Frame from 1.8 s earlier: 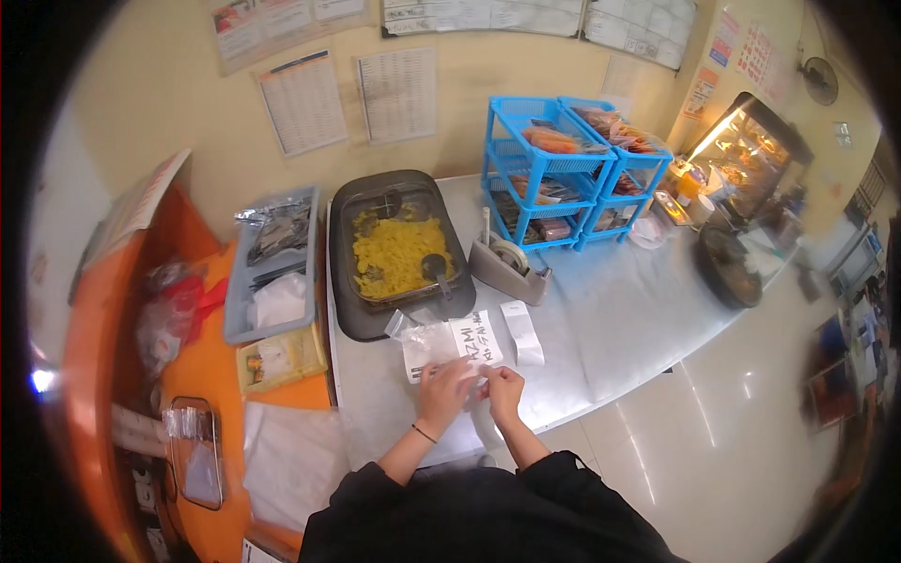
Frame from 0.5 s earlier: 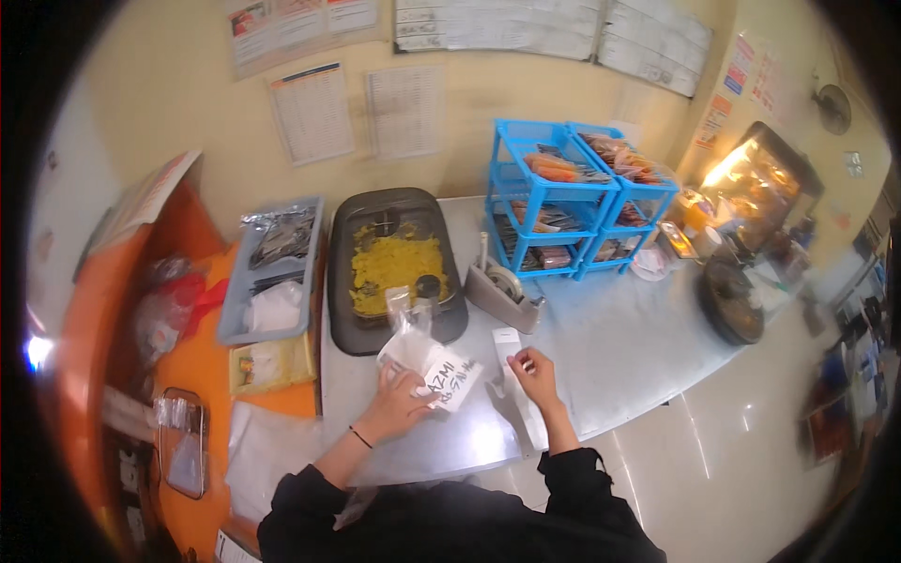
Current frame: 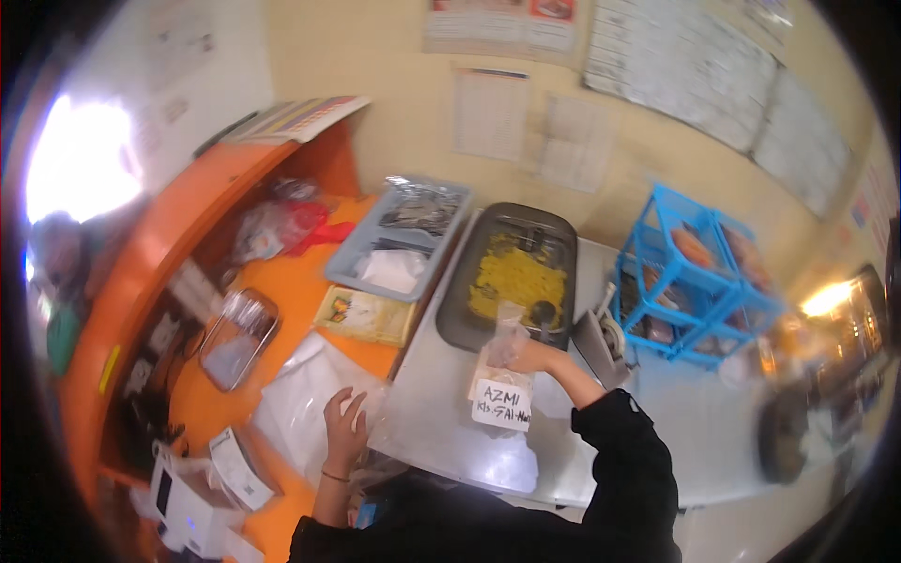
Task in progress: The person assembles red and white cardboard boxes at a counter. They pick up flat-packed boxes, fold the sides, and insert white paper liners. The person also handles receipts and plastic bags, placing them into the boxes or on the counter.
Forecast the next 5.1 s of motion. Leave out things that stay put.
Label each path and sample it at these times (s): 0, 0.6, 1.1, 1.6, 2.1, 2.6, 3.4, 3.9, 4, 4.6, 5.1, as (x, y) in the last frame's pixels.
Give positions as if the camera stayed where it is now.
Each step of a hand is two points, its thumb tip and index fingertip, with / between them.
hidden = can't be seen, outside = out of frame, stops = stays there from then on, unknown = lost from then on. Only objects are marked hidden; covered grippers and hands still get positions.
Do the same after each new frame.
bagged food box with handwritten label: (503, 391) (237, 215) (132, 247) (86, 288) (60, 273) hidden hidden hidden hidden hidden hidden
long printed label strip: (242, 548) (242, 548) (242, 548) (242, 548) (242, 548) (242, 548) (272, 539) (293, 555) (293, 555) (297, 549) (317, 548)
small white receipt: hidden (176, 537) (176, 537) (176, 537) (187, 534) (205, 548) (285, 532) (290, 540) (291, 541) (271, 532) (305, 514)
left hand: (365, 415)/(367, 398) (252, 517)/(246, 511) (242, 551)/(237, 546) outside (224, 559)/(197, 549) (229, 562)/(197, 548) outside/(297, 558) outside outside outside outside
right hand: (497, 368)/(492, 362) (134, 143)/(142, 158) (79, 200)/(83, 203) unknown

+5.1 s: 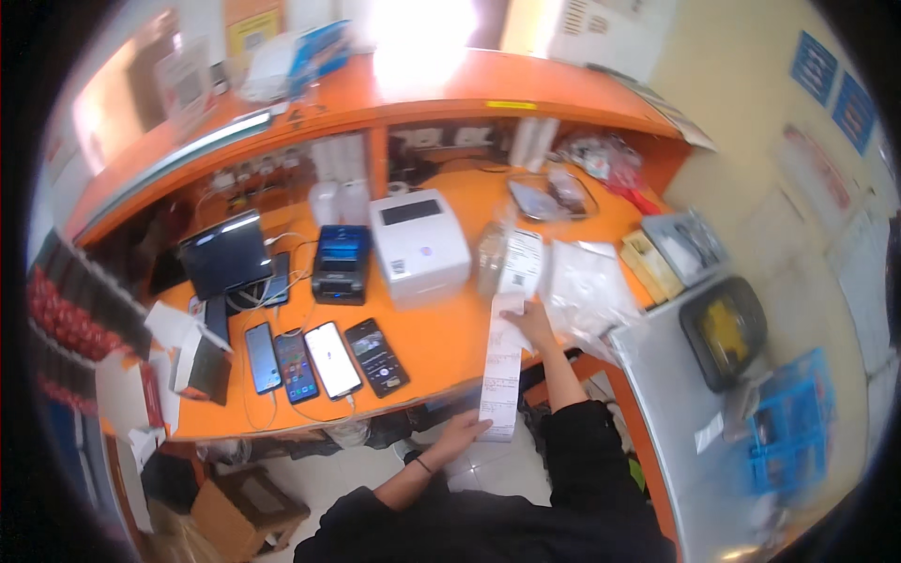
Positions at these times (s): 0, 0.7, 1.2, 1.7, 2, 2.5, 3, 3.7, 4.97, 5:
short white paper slip: (708, 432) (708, 432) (708, 432) (708, 432) (708, 432) (708, 432) (690, 437) (460, 466) hidden hidden
long printed label strip: (501, 366) (693, 439) (696, 413) (672, 388) (668, 402) (678, 408) (652, 409) (472, 488) hidden hidden
small white receipt: (522, 335) (714, 405) (707, 389) (664, 401) hidden hidden hidden hidden hidden hidden
left hand: (489, 426)/(493, 417) (621, 506)/(636, 482) (646, 459)/(658, 441) (662, 392)/(666, 384) (664, 398)/(666, 391) (669, 422)/(668, 417) (653, 413)/(649, 412) (456, 470)/(457, 455) unknown
right hand: (504, 312)/(508, 303) (726, 376)/(719, 374) (714, 374)/(712, 373) (678, 382)/(673, 383) (677, 393)/(672, 395) (687, 413)/(684, 411) (696, 442)/(704, 449) (474, 492)/(455, 462) unknown

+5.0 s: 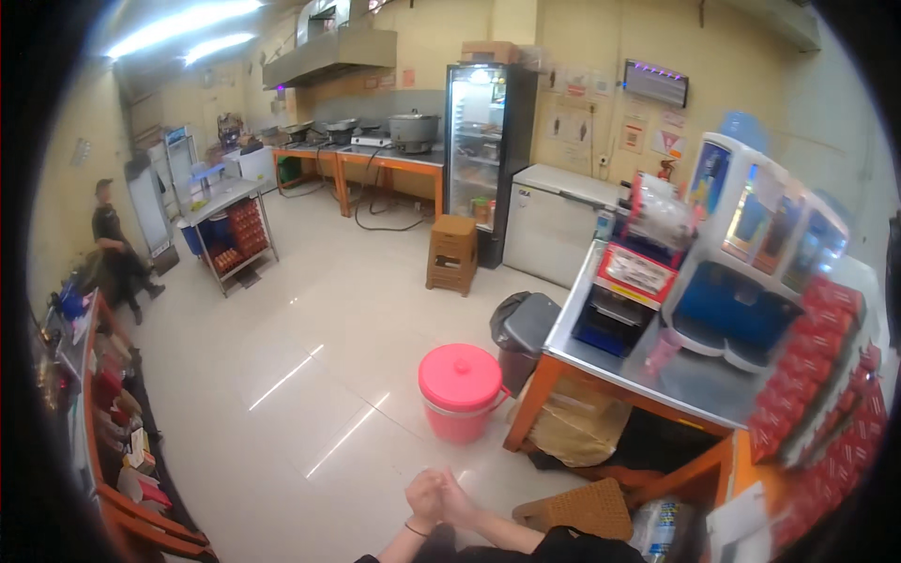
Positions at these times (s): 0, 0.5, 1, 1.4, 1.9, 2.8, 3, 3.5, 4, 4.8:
long printed label strip: (442, 483) (422, 381) (487, 333) (498, 348) (506, 343) hidden hidden hidden hidden hidden
gray trash bin lid: (532, 321) (532, 321) (532, 321) (534, 322) (542, 336) (546, 311) (546, 316) (542, 324) (542, 324) hidden
left hand: (446, 481)/(446, 484) (404, 352)/(422, 368) (471, 321)/(471, 331) (497, 336)/(493, 333) (497, 343)/(493, 348) (530, 312)/(531, 315) (526, 321)/(530, 322) (466, 335)/(475, 330) (452, 438)/(465, 441) outside
right hand: (451, 470)/(421, 475) (420, 380)/(420, 364) (480, 335)/(488, 329) (504, 348)/(503, 350) (508, 344)/(512, 345) (512, 338)/(516, 342) (515, 350)/(523, 356) (420, 397)/(428, 403) (375, 491)/(380, 500) outside

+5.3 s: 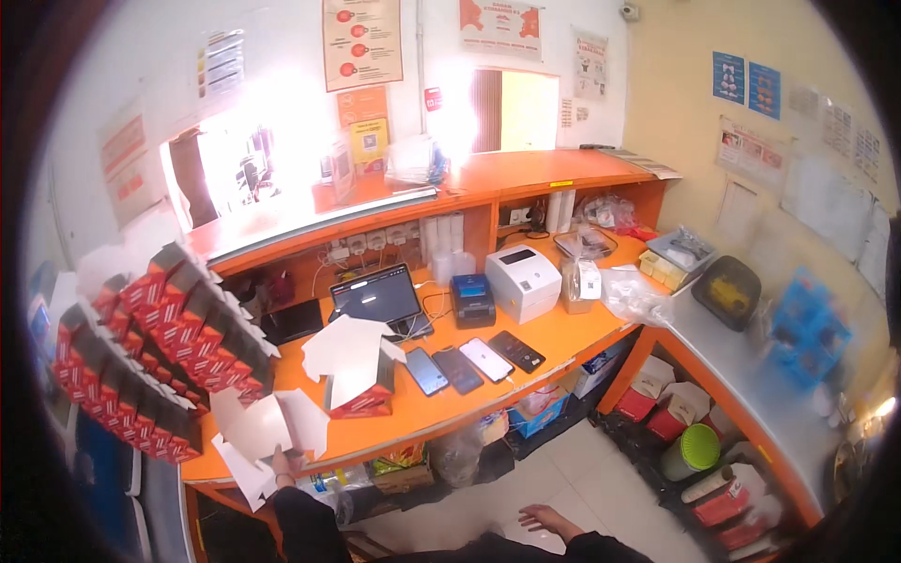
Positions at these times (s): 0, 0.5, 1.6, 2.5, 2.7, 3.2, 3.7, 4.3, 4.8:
red and white cardboard box: (259, 426) (242, 425) (396, 417) (237, 420) (249, 429) (275, 457) (302, 393) (334, 362) (334, 362)
red and white cardboard box blank: (297, 426) (297, 426) (297, 426) (297, 426) (297, 426) (297, 426) (297, 426) (281, 457) (291, 452)
left hand: (281, 442)/(290, 441) (267, 471)/(271, 477) (369, 451)/(358, 444) (236, 471)/(229, 455) (224, 456)/(229, 445) (249, 466)/(264, 464) (283, 421)/(285, 415) (320, 431)/(301, 410) (298, 483)/(290, 464)
right hand: (525, 509)/(519, 512) (437, 409)/(424, 408) (443, 413)/(437, 402) (294, 419)/(293, 397) (300, 405)/(299, 395) (323, 427)/(313, 433) (362, 374)/(362, 365) (418, 345)/(420, 344) (319, 464)/(311, 454)

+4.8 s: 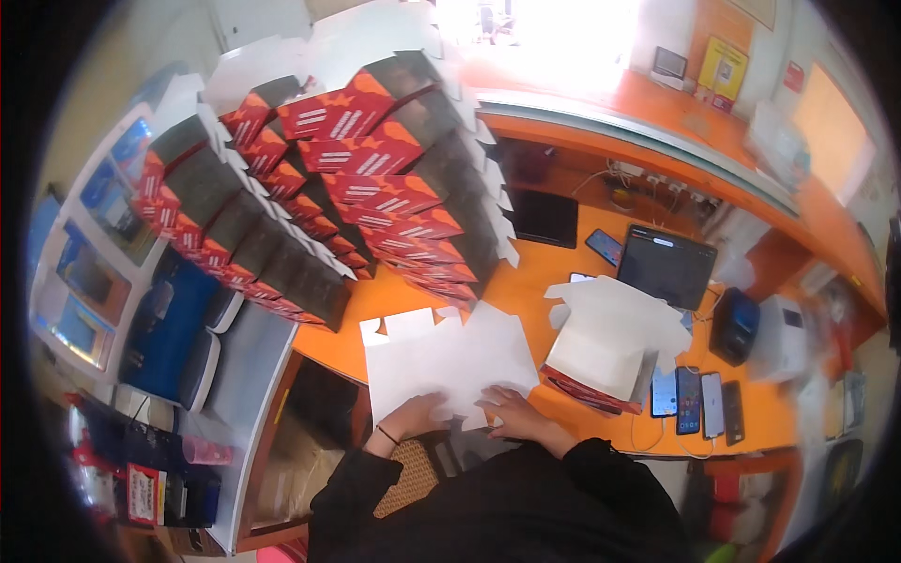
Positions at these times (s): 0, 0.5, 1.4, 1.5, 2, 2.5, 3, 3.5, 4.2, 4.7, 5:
red and white cardboard box blank: (448, 365) (408, 384) (435, 382) (439, 385) (419, 350) (441, 371) (468, 403) (466, 414) (463, 413) (454, 357) (412, 390)
left hand: (447, 429)/(447, 399) (393, 415)/(404, 416) (421, 434)/(432, 427) (422, 433)/(433, 426) (387, 389)/(389, 377) (440, 408)/(432, 378) (433, 451)/(445, 434) (447, 455)/(452, 451) (454, 444)/(458, 435) (409, 418)/(425, 395) (385, 458)/(412, 450)
right hand: (487, 423)/(485, 406) (473, 428)/(472, 416) (441, 436)/(420, 417) (446, 438)/(427, 421) (437, 444)/(422, 421) (467, 414)/(462, 391) (456, 388)/(449, 357) (458, 434)/(451, 412) (460, 435)/(456, 419) (497, 356)/(497, 337) (470, 369)/(460, 365)

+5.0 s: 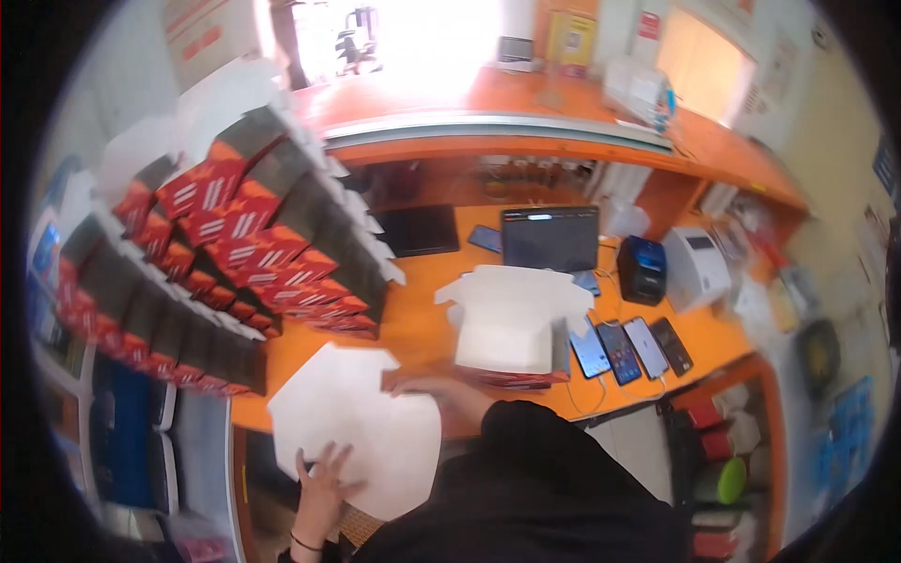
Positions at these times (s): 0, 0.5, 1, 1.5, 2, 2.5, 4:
red and white cardboard box blank: (358, 429) (411, 467) (412, 455) (391, 460) (303, 404) (303, 398) (337, 432)
left hand: (347, 497)/(367, 482) (399, 493)/(403, 483) (390, 477)/(399, 470) (377, 477)/(382, 467) (296, 422)/(296, 409) (332, 418)/(318, 395) (364, 456)/(367, 436)
right hand: (394, 391)/(384, 390) (399, 437)/(413, 434) (401, 460)/(388, 444) (397, 473)/(372, 463) (366, 477)/(356, 463) (360, 447)/(344, 420) (372, 362)/(368, 368)

